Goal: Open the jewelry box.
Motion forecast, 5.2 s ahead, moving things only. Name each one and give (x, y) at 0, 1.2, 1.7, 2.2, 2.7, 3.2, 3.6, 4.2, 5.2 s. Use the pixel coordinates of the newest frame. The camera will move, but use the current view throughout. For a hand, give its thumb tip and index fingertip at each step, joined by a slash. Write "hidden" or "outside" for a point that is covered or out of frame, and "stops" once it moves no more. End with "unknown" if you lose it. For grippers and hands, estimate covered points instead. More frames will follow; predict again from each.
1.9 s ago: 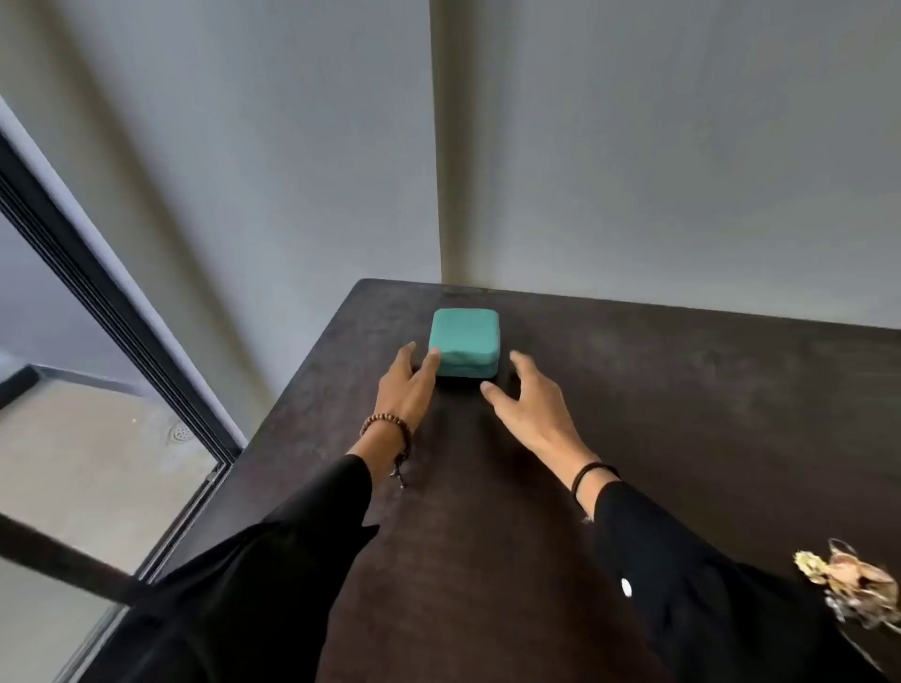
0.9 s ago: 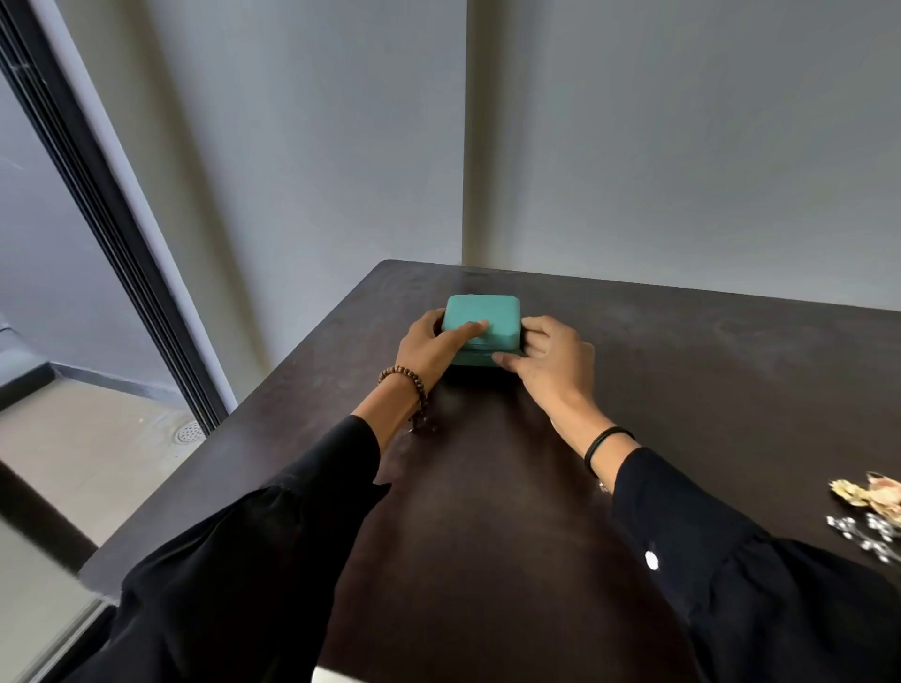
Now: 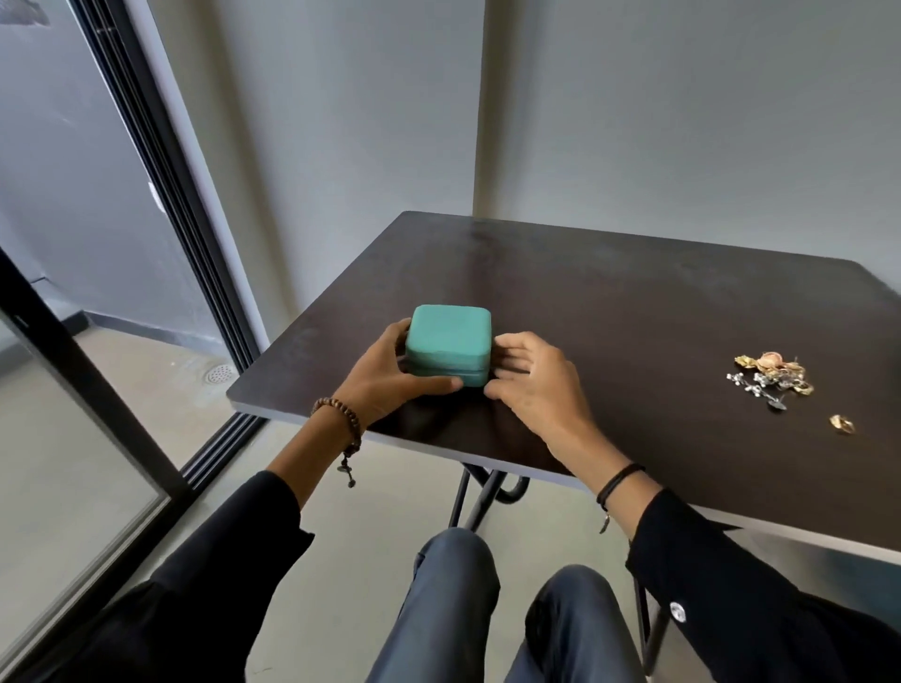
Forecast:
left hand: (457, 386)/(422, 327) (457, 362)/(446, 315) (465, 366)/(450, 319) (460, 363)/(418, 310) (462, 367)/(421, 315) (453, 370)/(419, 299) (452, 369)/(420, 300) (458, 374)/(384, 286) (444, 367)/(405, 302)
right hand: (489, 389)/(496, 344) (488, 309)/(474, 311) (513, 332)/(505, 318) (512, 350)/(500, 345) (475, 368)/(470, 359) (487, 355)/(477, 351) (458, 359)/(452, 362) (397, 310)/(387, 290) (482, 295)/(474, 322)

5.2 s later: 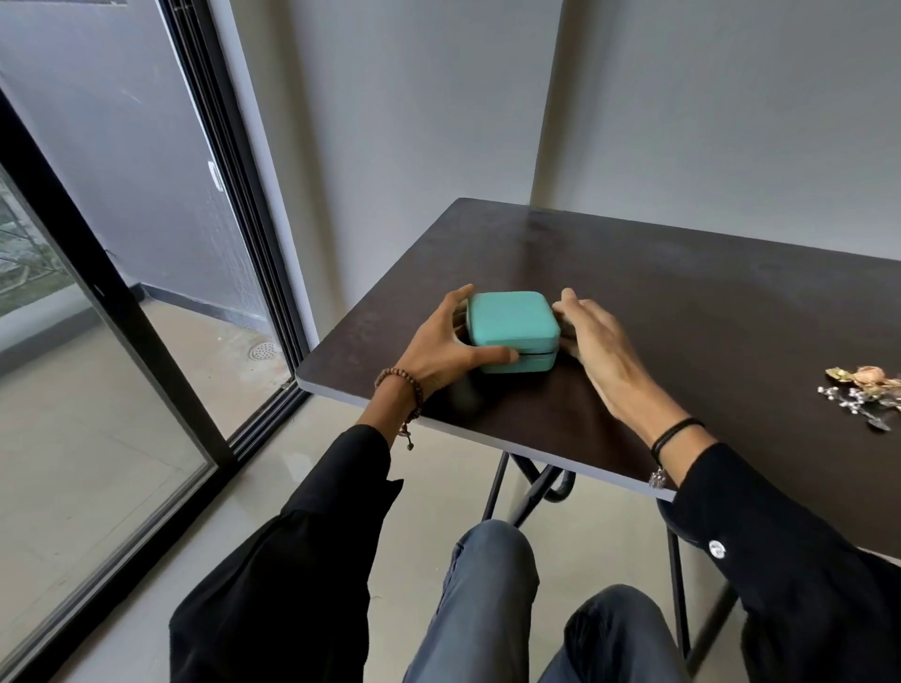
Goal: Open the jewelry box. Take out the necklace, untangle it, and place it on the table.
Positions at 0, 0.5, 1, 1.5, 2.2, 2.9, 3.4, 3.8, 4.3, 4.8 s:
gold pendant necklace: hidden (536, 331) (536, 331) (534, 325) (537, 303) (535, 283) (563, 304) (614, 310) (687, 318) (707, 319)
left hand: (514, 359)/(473, 290) (489, 281)/(480, 294) (482, 279)/(474, 290) (484, 278)/(479, 281) (484, 278)/(479, 277) (482, 281)/(473, 277) (549, 254)/(559, 274) (617, 276)/(616, 273) (696, 277)/(682, 275) (721, 267)/(708, 277)
right hand: (559, 287)/(542, 314) (552, 335)/(547, 337) (549, 336)/(549, 336) (544, 291)/(542, 307) (541, 262)/(538, 270) (544, 247)/(537, 249) (579, 242)/(573, 244) (644, 235)/(639, 237) (720, 231)/(716, 233) (756, 237)/(750, 239)

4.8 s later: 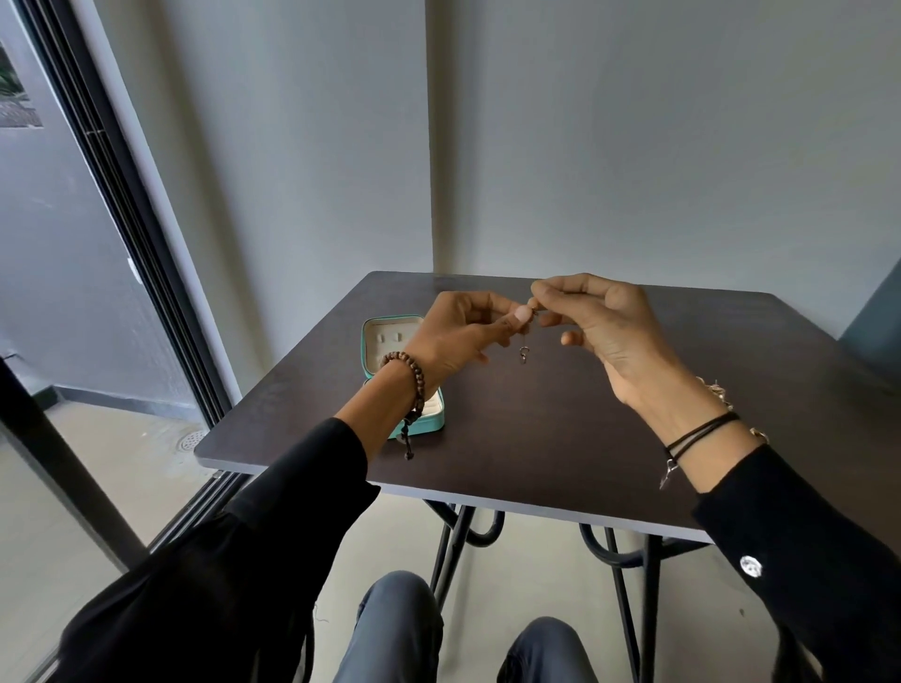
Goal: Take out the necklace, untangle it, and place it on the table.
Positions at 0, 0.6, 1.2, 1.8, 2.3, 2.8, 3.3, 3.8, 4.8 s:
gold pendant necklace: (524, 353) (510, 350) (522, 364) (548, 379) (531, 395) (541, 383) (543, 403) (540, 406) (590, 377)
left hand: (523, 312)/(523, 321) (515, 304)/(518, 324) (536, 326)/(534, 326) (517, 305)/(521, 316) (503, 293)/(513, 303) (477, 292)/(492, 301) (544, 304)/(543, 325) (523, 312)/(518, 329) (589, 271)/(583, 286)
right hand: (538, 289)/(540, 289) (545, 297)/(545, 292) (550, 292)/(553, 289) (557, 299)/(555, 293) (566, 299)/(542, 331) (565, 317)/(559, 347) (548, 288)/(542, 309) (570, 335)/(564, 329) (619, 263)/(611, 280)

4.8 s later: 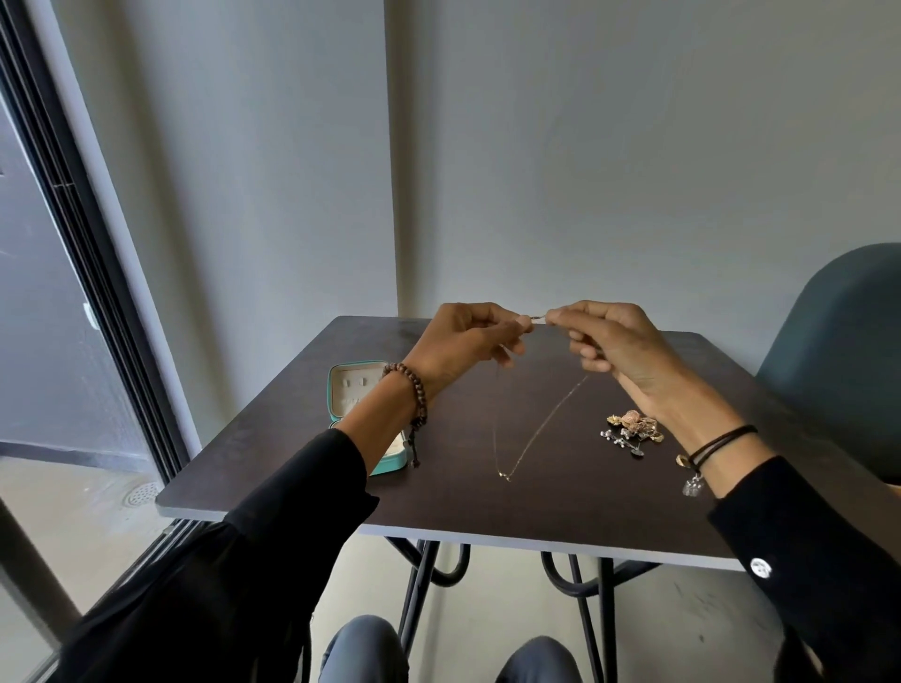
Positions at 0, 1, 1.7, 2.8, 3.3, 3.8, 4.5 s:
gold pendant necklace: (527, 414) (584, 434) (565, 447) (563, 457) stops
silver necklace with small pendant: hidden hidden (356, 434) hidden (367, 442) (369, 412) (443, 387)
left hand: (525, 324)/(523, 335) (576, 341)/(571, 351) (536, 386)/(540, 384) (353, 416)/(362, 407) (335, 433)/(342, 426) (343, 403)/(352, 400) (411, 372)/(416, 375)
right hand: (550, 317)/(547, 329) (584, 335)/(579, 344) (553, 385)/(550, 379) (388, 413)/(386, 408) (361, 445)/(346, 440) (368, 403)/(371, 400) (445, 388)/(443, 376)

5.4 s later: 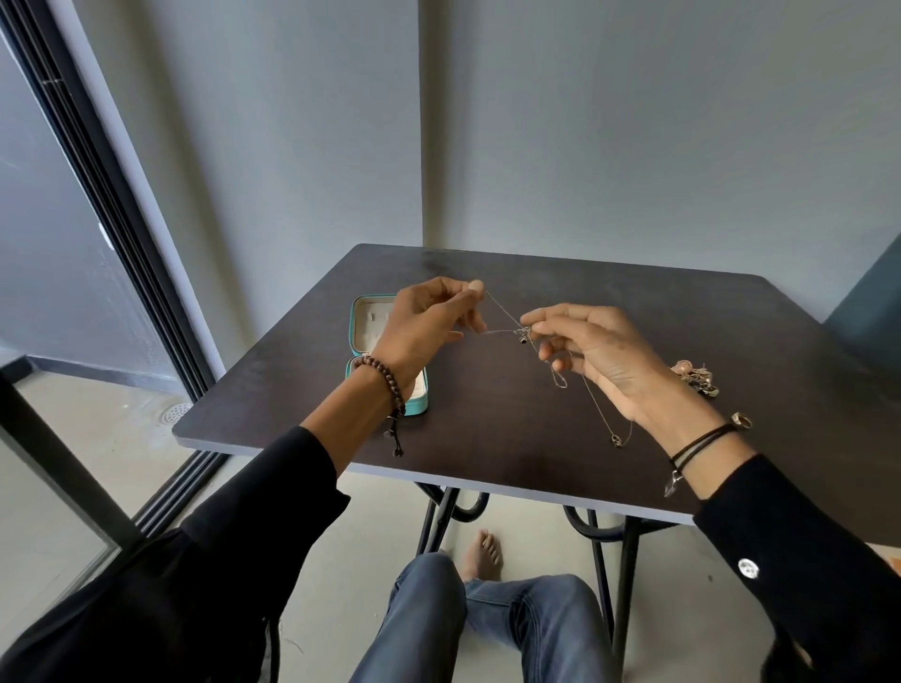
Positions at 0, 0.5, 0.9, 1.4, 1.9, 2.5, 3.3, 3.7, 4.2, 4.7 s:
silver necklace with small pendant: (524, 335) (526, 340) (480, 363) (524, 371) (522, 357) (499, 364) (534, 364) (538, 377) (553, 394) (549, 387)
left hand: (478, 281)/(479, 300) (513, 284)/(504, 298) (529, 292)/(517, 311) (505, 289)/(493, 336) (493, 295)/(488, 330) (503, 280)/(521, 281) (522, 287)/(499, 275) (538, 304)/(534, 311) (554, 304)/(546, 310) (538, 329)/(531, 333)
right hand: (540, 329)/(525, 326) (531, 338)/(533, 340) (517, 332)/(516, 320) (536, 294)/(539, 315) (571, 295)/(570, 311) (525, 305)/(527, 295) (549, 275)/(540, 290) (561, 279)/(560, 301) (573, 281)/(566, 300) (548, 315)/(546, 319)

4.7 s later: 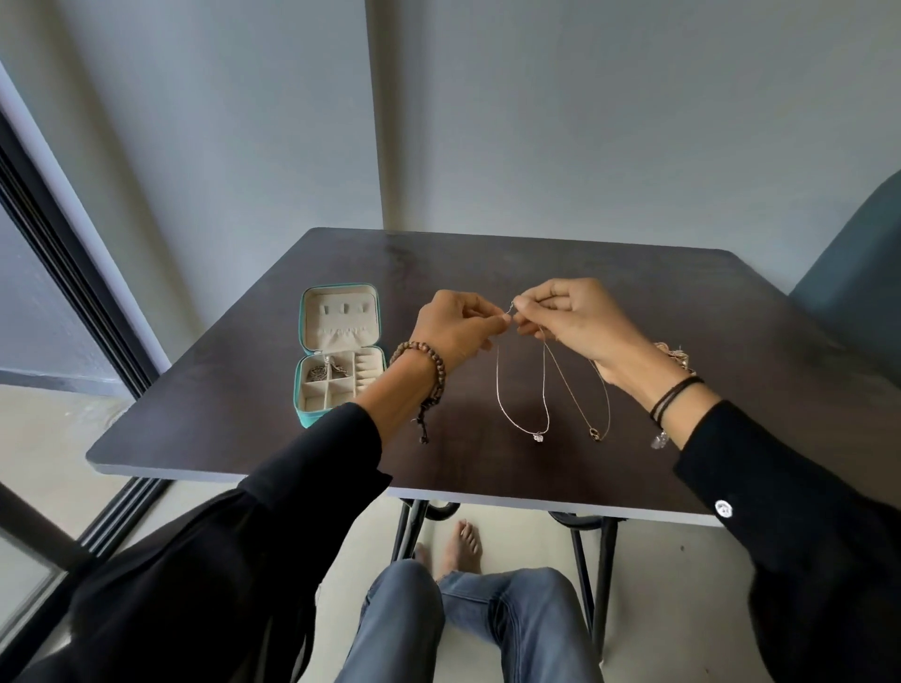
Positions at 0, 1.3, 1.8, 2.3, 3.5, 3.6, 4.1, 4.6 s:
silver link-chain necklace: hidden hidden (325, 369) (312, 365) (412, 311) (413, 313) (416, 359) (428, 354)
left hand: (509, 318)/(502, 322) (376, 344)/(377, 339) (312, 369)/(302, 367) (300, 365)/(293, 364) (391, 212)/(402, 237) (401, 212)/(410, 237) (460, 213)/(445, 250) (417, 184)/(439, 253)
right hand: (519, 302)/(517, 306) (408, 337)/(410, 337) (345, 364)/(316, 354) (324, 354)/(315, 356) (451, 247)/(440, 242) (459, 248)/(447, 246) (442, 259)/(439, 263) (499, 225)/(477, 252)

